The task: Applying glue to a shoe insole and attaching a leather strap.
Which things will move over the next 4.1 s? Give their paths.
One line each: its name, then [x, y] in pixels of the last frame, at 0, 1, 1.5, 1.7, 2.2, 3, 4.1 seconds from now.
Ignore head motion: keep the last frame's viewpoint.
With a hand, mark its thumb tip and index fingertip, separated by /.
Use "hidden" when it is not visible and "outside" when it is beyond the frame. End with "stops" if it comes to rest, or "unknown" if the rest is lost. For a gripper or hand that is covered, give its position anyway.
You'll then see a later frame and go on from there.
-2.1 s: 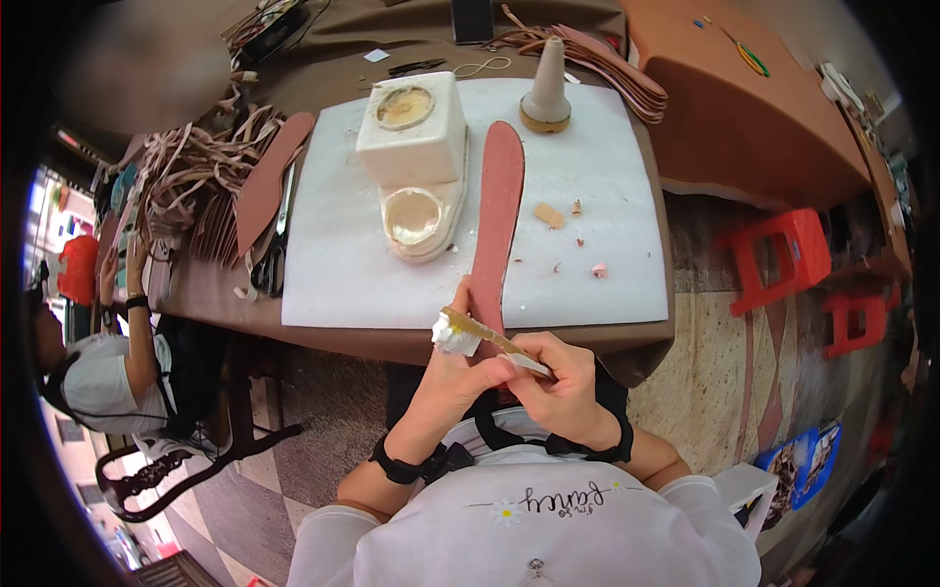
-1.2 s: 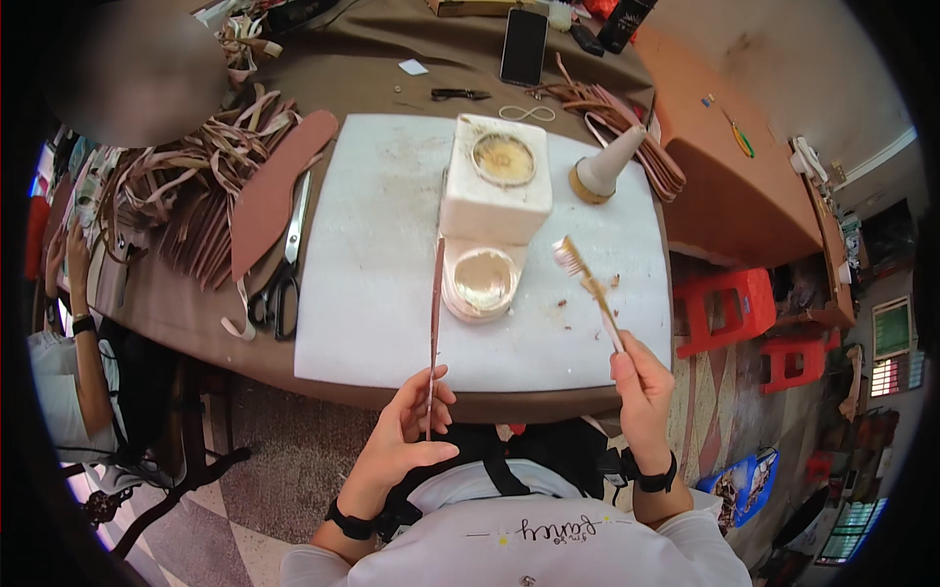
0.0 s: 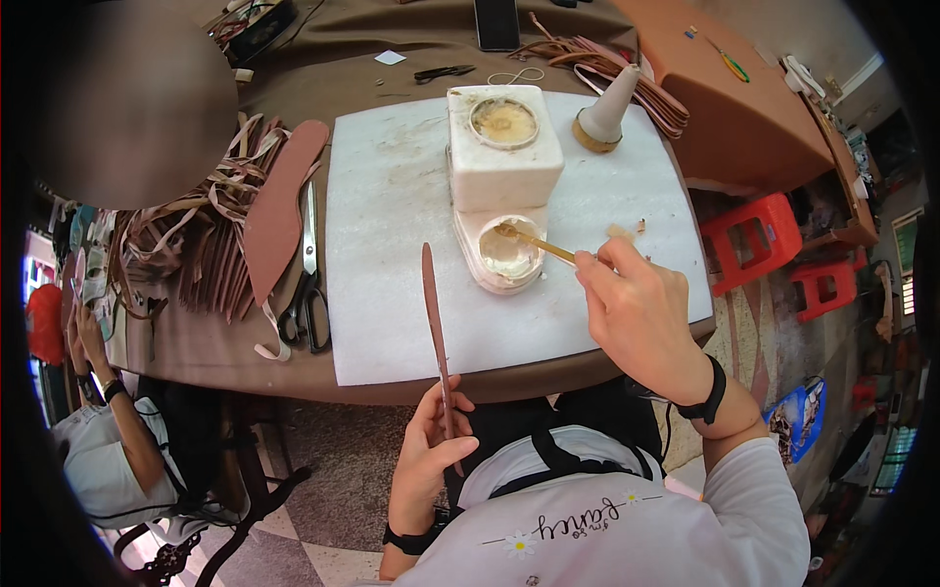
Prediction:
reddish-brown shoe insole: [439, 349] [452, 356] [463, 350] [454, 351] [458, 354] [470, 351] [489, 357]
yellow and white glue toothbrush: [558, 252] [573, 281] [586, 274] [578, 277] [561, 283] [562, 324] [559, 340]
left hand: [474, 443]/[459, 381] [472, 446]/[468, 383] [474, 438]/[470, 384] [469, 439]/[463, 386] [474, 443]/[469, 390] [476, 431]/[474, 387] [490, 445]/[487, 396]
right hand: [598, 287]/[588, 262] [614, 319]/[615, 298] [629, 312]/[630, 290] [623, 314]/[623, 294] [598, 316]/[599, 295] [614, 346]/[613, 323] [612, 349]/[614, 327]

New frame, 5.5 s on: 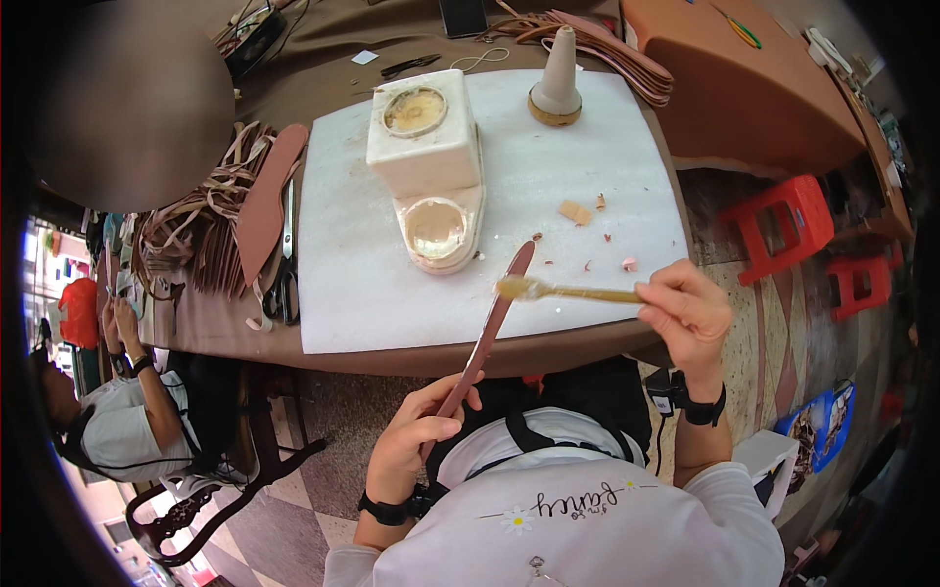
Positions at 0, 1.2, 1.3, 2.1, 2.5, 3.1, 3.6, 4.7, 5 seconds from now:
reddish-brown shoe insole: [485, 345] [512, 345] [511, 345] [502, 355] [511, 347] [496, 341] [499, 338] [500, 325] [505, 330]
yellow and white glue toothbrush: [583, 293] [624, 277] [624, 275] [613, 290] [613, 282] [626, 288] [608, 301] [572, 343] [627, 282]
left hand: [451, 430]/[480, 378] [479, 433]/[501, 369] [478, 434]/[501, 369] [470, 446]/[504, 368] [479, 442]/[512, 363] [490, 432]/[483, 348] [491, 423]/[486, 352] stops
right hand: [636, 313]/[639, 288] [661, 311]/[662, 290] [662, 309]/[663, 288] [654, 323]/[654, 302] [644, 318]/[645, 296] [656, 327]/[663, 303] [641, 335]/[653, 312] [622, 356]/[627, 338] [658, 318]/[669, 296]

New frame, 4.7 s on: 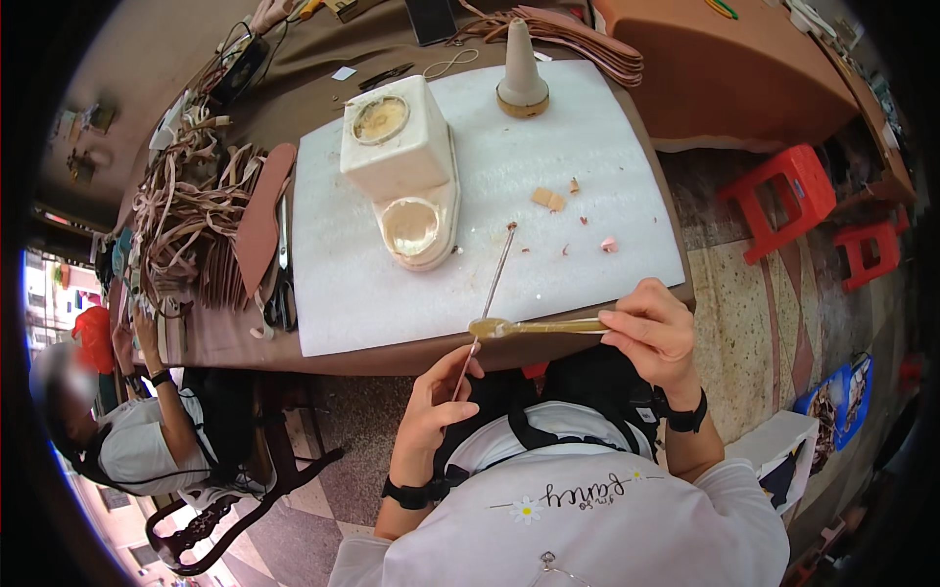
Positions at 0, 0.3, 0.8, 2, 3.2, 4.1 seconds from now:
reddish-brown shoe insole: [483, 316] [488, 320] [489, 315] [490, 311] [471, 307] [454, 325]
yellow and white glue toothbrush: [551, 327] [600, 262] [549, 339] [547, 338] [610, 247] [589, 285]
left hand: [473, 411]/[476, 347] [476, 415]/[478, 347] [483, 406]/[478, 338] [477, 403]/[481, 348] [473, 382]/[411, 331] [435, 354]/[370, 346]
right hand: [605, 338]/[606, 317] [639, 296]/[646, 271] [605, 348]/[606, 325] [606, 347]/[606, 323] [648, 285]/[650, 265] [634, 309]/[632, 288]

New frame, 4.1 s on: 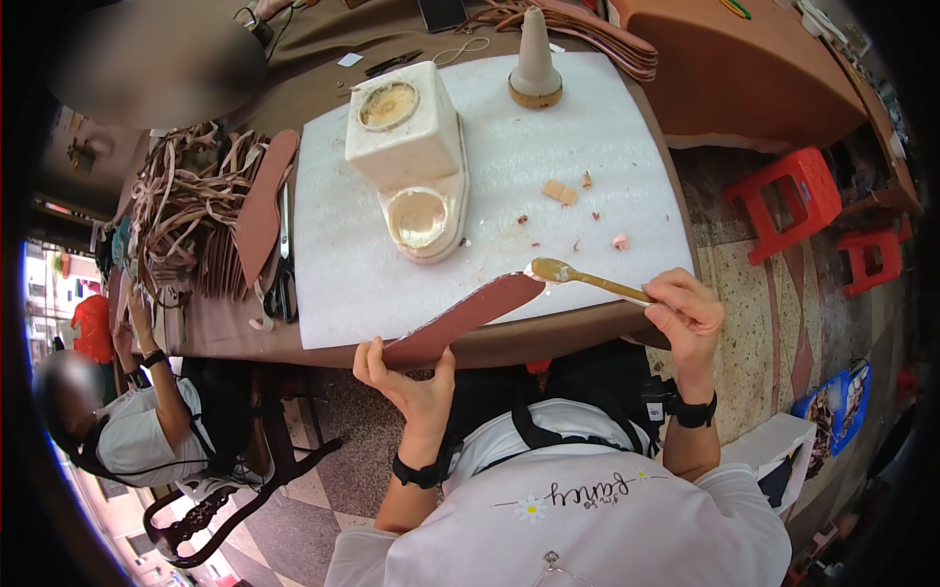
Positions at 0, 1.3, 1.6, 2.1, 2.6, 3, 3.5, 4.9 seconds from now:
reddish-brown shoe insole: [460, 318] [417, 292] [376, 290] [391, 286] [415, 245] [472, 216] [546, 211] [656, 206]
yellow and white glue toothbrush: [602, 283] [566, 221] [512, 222] [498, 212] stops
left hand: [439, 348]/[373, 340] [445, 368]/[383, 317] [421, 369]/[387, 316] [429, 367]/[406, 308] [462, 323]/[370, 292] [524, 316]/[422, 272] [490, 313]/[452, 273] [228, 230]/[227, 236]
right hand: [645, 309]/[645, 288] [607, 273]/[604, 251] [557, 255]/[554, 237] [543, 236]/[540, 218] [561, 229]/[562, 215] [522, 316]/[517, 307] [550, 296]/[540, 279] [665, 245]/[661, 222]

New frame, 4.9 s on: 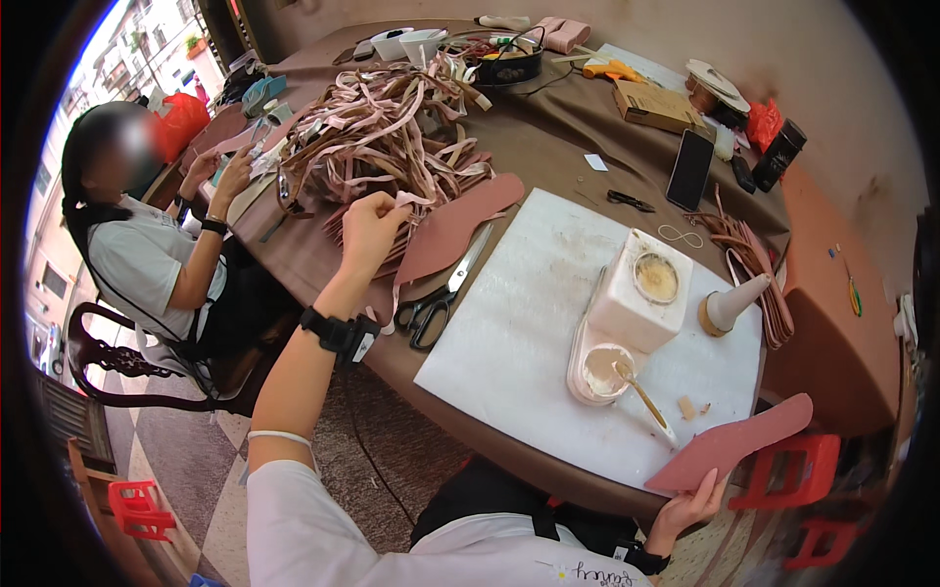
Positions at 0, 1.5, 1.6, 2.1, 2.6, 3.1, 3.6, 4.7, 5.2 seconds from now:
reddish-brown shoe insole: [727, 445] [722, 435] [723, 434] [731, 470] [730, 488] [732, 484] [746, 492] [764, 495] [756, 504]
pink leather strap: [411, 201] [505, 479] [485, 488] [562, 553] [623, 528] [663, 546] [644, 554] [654, 562] [661, 568]
left hand: [408, 211]/[399, 213] [499, 472]/[516, 445] [480, 479]/[503, 450] [548, 562]/[569, 563] [615, 541]/[624, 532] [669, 546]/[666, 547] [637, 555]/[638, 551] [637, 566]/[654, 546] [647, 571]/[646, 569]
right hand: [715, 474]/[721, 457] [707, 467]/[703, 457] [710, 465]/[705, 455] [711, 505]/[713, 493] [690, 527]/[701, 515] [686, 526]/[696, 522] [740, 501]/[737, 504] [749, 517]/[748, 513] [747, 522]/[741, 519]

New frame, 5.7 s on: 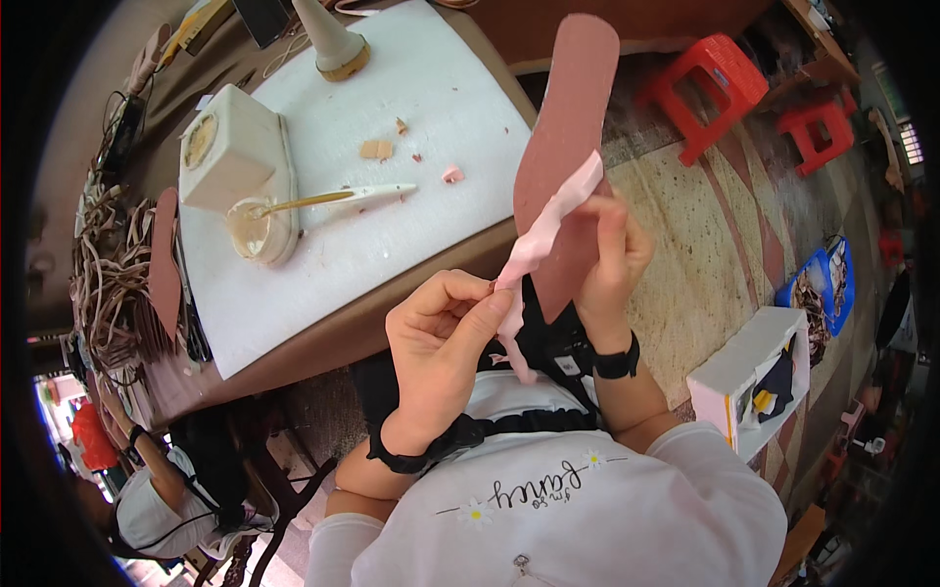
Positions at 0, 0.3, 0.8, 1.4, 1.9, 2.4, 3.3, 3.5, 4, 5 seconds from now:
reddish-brown shoe insole: [564, 164] [536, 162] [527, 185] [523, 200] [512, 194] [502, 187] [644, 151] [636, 151] [614, 146] [661, 147]
pink leather strap: [510, 279] [546, 290] [532, 261] [479, 299] [506, 262] [522, 263] [639, 217] [636, 214] [612, 213] [654, 198]
small thin leather scrap: hidden hidden hidden hidden hidden hidden [436, 288] [418, 250] [421, 128] [421, 128]
left hand: [503, 303]/[499, 304] [522, 287]/[523, 291] [512, 270]/[504, 272] [485, 316]/[473, 333] [519, 296]/[517, 295] [515, 292]/[526, 298] [415, 286]/[424, 293] [398, 248]/[405, 254] [397, 178]/[396, 177] [497, 274]/[499, 270]
right hand: [598, 208]/[577, 218] [557, 261]/[541, 245] [518, 263]/[534, 248] [540, 230]/[537, 246] [526, 260]/[529, 264] [534, 253]/[538, 266] [649, 199]/[644, 221] [652, 199]/[645, 220] [624, 193]/[622, 214] [670, 184]/[658, 204]

